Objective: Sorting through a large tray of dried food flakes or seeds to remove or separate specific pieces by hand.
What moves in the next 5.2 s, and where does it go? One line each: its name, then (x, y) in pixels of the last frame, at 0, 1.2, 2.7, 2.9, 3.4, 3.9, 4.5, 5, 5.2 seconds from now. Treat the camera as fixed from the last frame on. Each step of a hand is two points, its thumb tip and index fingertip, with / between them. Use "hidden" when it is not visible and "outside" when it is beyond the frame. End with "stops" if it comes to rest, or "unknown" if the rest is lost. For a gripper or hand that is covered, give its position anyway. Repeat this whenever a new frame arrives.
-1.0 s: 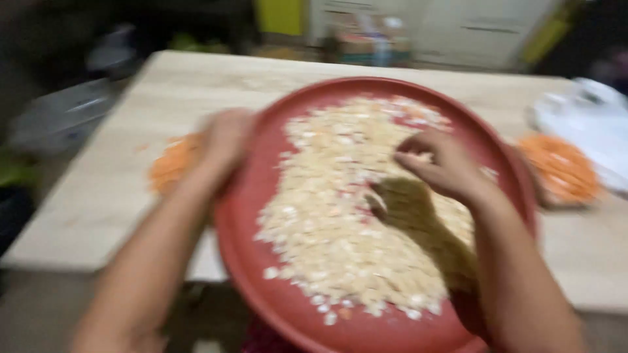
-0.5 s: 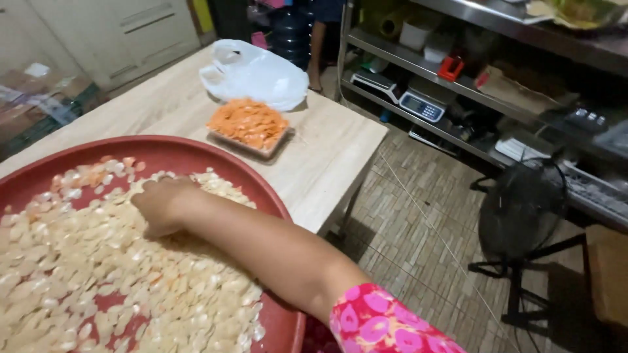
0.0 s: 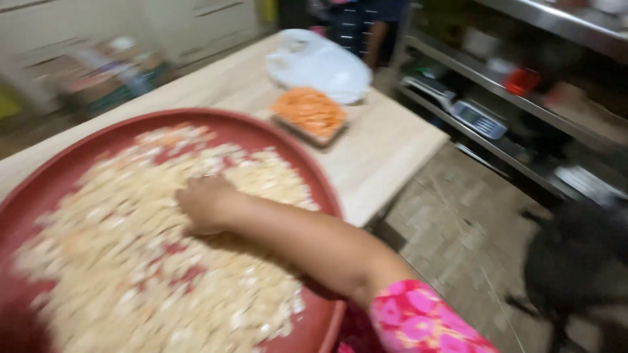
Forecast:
left hand: (87, 237)/(76, 220) (142, 272)/(130, 253) (130, 273)/(126, 254) (155, 291)/(161, 278) (159, 284)/(159, 286) (174, 288)/(172, 284) (168, 278)/(166, 279) (136, 272)/(141, 260) (161, 279)/(163, 265)
right hand: (179, 235)/(182, 200) (118, 165)/(146, 134) (205, 277)/(202, 271) (206, 284)/(199, 279) (199, 217)/(185, 213) (206, 211)/(188, 199) (207, 241)/(203, 235) (195, 264)/(185, 259) (193, 266)/(185, 258)

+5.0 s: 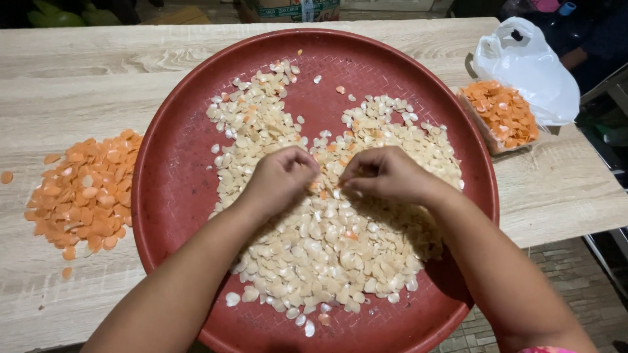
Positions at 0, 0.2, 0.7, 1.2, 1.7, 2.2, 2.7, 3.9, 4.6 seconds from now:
small orange flake: (351, 236) (351, 236) (351, 236) (351, 236) (351, 236) (351, 236) (351, 236) (365, 219) hidden
pinch of orange flakes: (313, 184) (311, 182) (311, 180) (312, 170) (299, 168) (316, 170) (317, 166) hidden (124, 152)
left hand: (307, 171)/(313, 164) (315, 189)/(318, 177) (312, 184)/(309, 184) (310, 180)/(312, 180) (299, 174)/(301, 173) (320, 176)/(319, 175) (316, 168)/(321, 175) (99, 124)/(90, 137) (143, 152)/(120, 129)
right hand: (349, 194)/(343, 185) (345, 194)/(338, 183) (361, 167)/(355, 159) (342, 185)/(339, 186) (406, 148)/(398, 151) (378, 177)/(376, 170) (355, 166)/(349, 156) (365, 234)/(360, 222) (418, 239)/(412, 216)

